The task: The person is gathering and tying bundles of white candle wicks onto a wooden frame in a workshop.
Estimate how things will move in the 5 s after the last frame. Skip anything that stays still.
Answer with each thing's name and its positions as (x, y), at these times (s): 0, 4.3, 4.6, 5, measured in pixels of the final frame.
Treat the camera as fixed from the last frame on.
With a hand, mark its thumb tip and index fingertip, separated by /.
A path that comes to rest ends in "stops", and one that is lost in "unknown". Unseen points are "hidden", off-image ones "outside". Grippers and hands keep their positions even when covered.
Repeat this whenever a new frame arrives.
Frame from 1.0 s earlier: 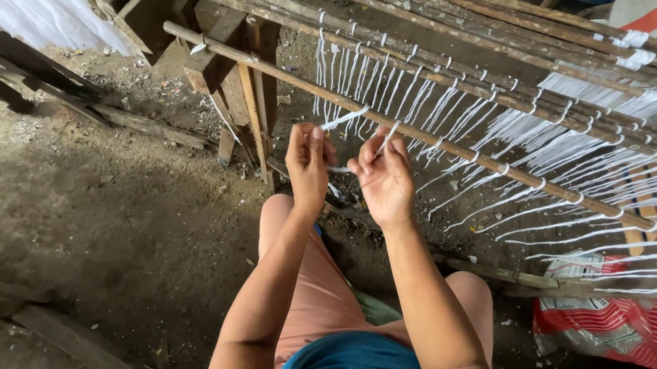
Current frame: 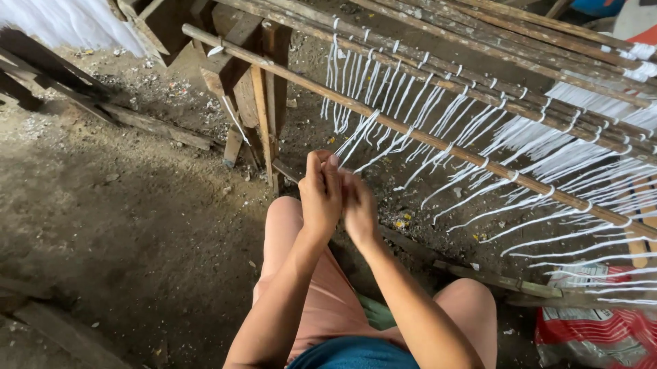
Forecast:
grey wooden rod: hidden (538, 122) (498, 153) (454, 156)
bundle of white wicks: hidden (507, 199) (457, 202) (443, 193)
left hand: (330, 162)/(335, 163) (566, 127)/(588, 133) (497, 152)/(486, 155) (461, 164)/(454, 176)

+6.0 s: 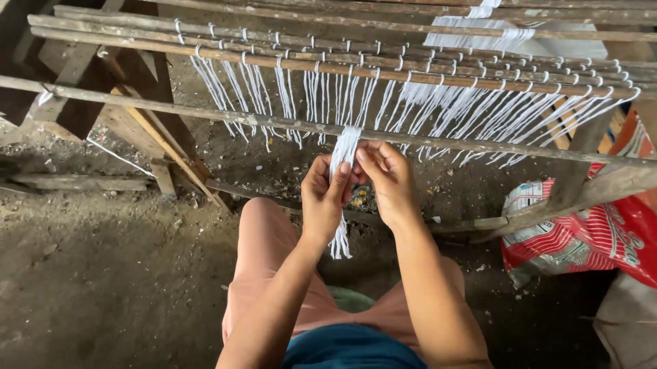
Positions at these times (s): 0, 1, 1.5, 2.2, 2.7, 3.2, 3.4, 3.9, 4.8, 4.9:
bundle of white wicks: (342, 169) (342, 163) (341, 165) (330, 164) (325, 163) (332, 160) (339, 163) (337, 160) (334, 163) (332, 163)
left hand: (347, 163)/(351, 165) (353, 180)/(361, 186) (351, 178)/(355, 186) (334, 180)/(345, 179) (333, 178)/(341, 170) (332, 175)/(335, 176) (339, 174)/(345, 176) (334, 176)/(348, 173) (336, 177)/(345, 178) (337, 177)/(342, 175)
right hand: (359, 155)/(356, 147) (366, 169)/(363, 168) (396, 175)/(391, 176) (450, 161)/(441, 163) (624, 175)/(611, 185) (469, 201)/(454, 210) (384, 185)/(380, 184) (382, 164)/(381, 163) (379, 159)/(383, 157) (407, 155)/(406, 152)

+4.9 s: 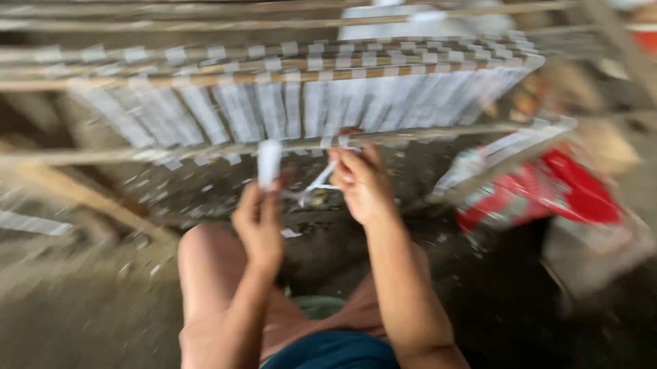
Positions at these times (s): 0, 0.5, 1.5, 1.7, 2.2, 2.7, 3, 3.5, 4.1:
left hand: (277, 182)/(283, 178) (272, 184)/(275, 171) (278, 180)/(285, 174) (269, 183)/(274, 174) (288, 184)/(292, 191) (295, 188)/(293, 191) (287, 188)/(287, 188) (291, 186)/(288, 190) (279, 187)/(285, 184)
right hand: (342, 146)/(341, 143) (471, 133)/(466, 145) (481, 135)/(447, 163) (467, 143)/(450, 168) (349, 202)/(347, 205) (282, 167)/(280, 163) (295, 168)/(292, 165) (310, 176)/(304, 163) (431, 140)/(408, 152)

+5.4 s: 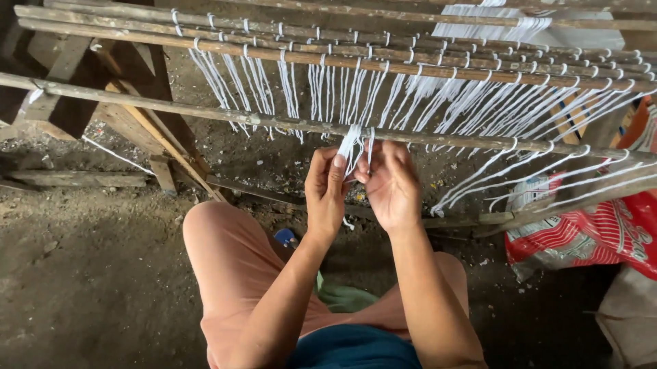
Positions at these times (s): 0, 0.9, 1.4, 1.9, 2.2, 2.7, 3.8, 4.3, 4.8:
bundle of white wicks: (346, 149) (315, 148) (317, 149) (323, 144) (324, 142) (322, 145) (274, 133) (269, 140) (260, 140)
left hand: (339, 159)/(351, 157) (309, 158)/(317, 160) (311, 161)/(320, 161) (306, 166)/(319, 156) (304, 160)/(317, 164) (302, 159)/(317, 157) (269, 146)/(276, 143) (264, 157)/(270, 156) (259, 153)/(267, 156)
right hand: (384, 151)/(379, 150) (430, 149)/(402, 150) (463, 151)/(425, 157) (451, 156)/(414, 179) (433, 156)/(410, 177) (431, 167)/(415, 188) (348, 149)/(346, 147) (309, 145)/(306, 142) (368, 145)/(344, 157)

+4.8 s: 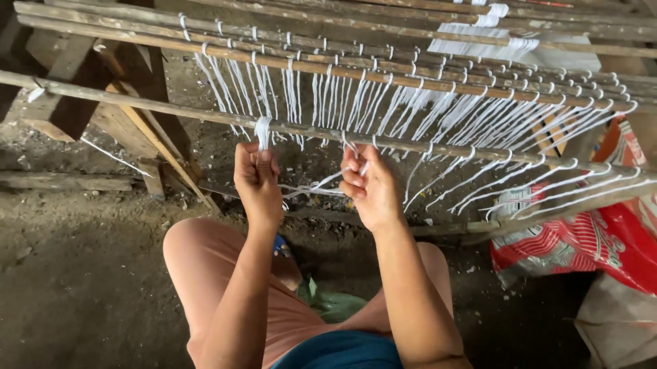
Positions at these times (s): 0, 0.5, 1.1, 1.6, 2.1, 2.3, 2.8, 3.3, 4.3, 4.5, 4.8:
bundle of white wicks: (263, 137) (268, 139) (271, 136) (265, 137) (262, 139) (248, 140) (256, 146) (251, 140) (237, 142) stops
left hand: (261, 150)/(269, 153) (261, 155)/(271, 160) (247, 155)/(265, 159) (255, 157)/(263, 157) (248, 151)/(260, 151) (215, 142)/(229, 142) (247, 160)/(256, 164) (247, 157)/(257, 158) (233, 158)/(247, 161) (224, 160)/(238, 159) (218, 163)/(230, 161)
right hand: (369, 144)/(346, 155) (373, 158)/(340, 183) (347, 176)/(350, 193) (340, 218)/(344, 224) (268, 138)/(267, 142) (281, 136)/(281, 140) (283, 149)/(284, 143) (284, 138)/(277, 143) (290, 195)/(288, 215) (279, 232)/(290, 242) (233, 150)/(232, 155)

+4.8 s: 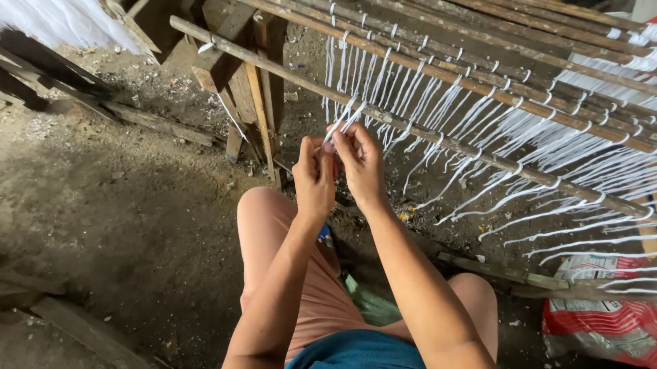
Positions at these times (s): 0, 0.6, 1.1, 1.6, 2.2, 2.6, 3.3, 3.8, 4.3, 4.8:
bundle of white wicks: (340, 125) (310, 112) (306, 111) (307, 110) (304, 112) (305, 112) (302, 110) (293, 109) (286, 112) (302, 107)
left hand: (322, 144)/(332, 144) (303, 130)/(314, 131) (300, 128)/(312, 128) (301, 127)/(314, 131) (288, 131)/(300, 140) (294, 135)/(299, 136) (294, 135)/(297, 131) (289, 132)/(292, 139) (287, 129)/(287, 141) (298, 139)/(297, 137)
right hand: (337, 135)/(332, 139) (330, 137)/(333, 107) (365, 112)/(334, 123) (336, 141)/(320, 162) (309, 219)/(309, 226) (370, 172)/(407, 121) (435, 189)/(501, 158) (537, 213)/(611, 197) (613, 246)/outside (533, 206)/(553, 182)

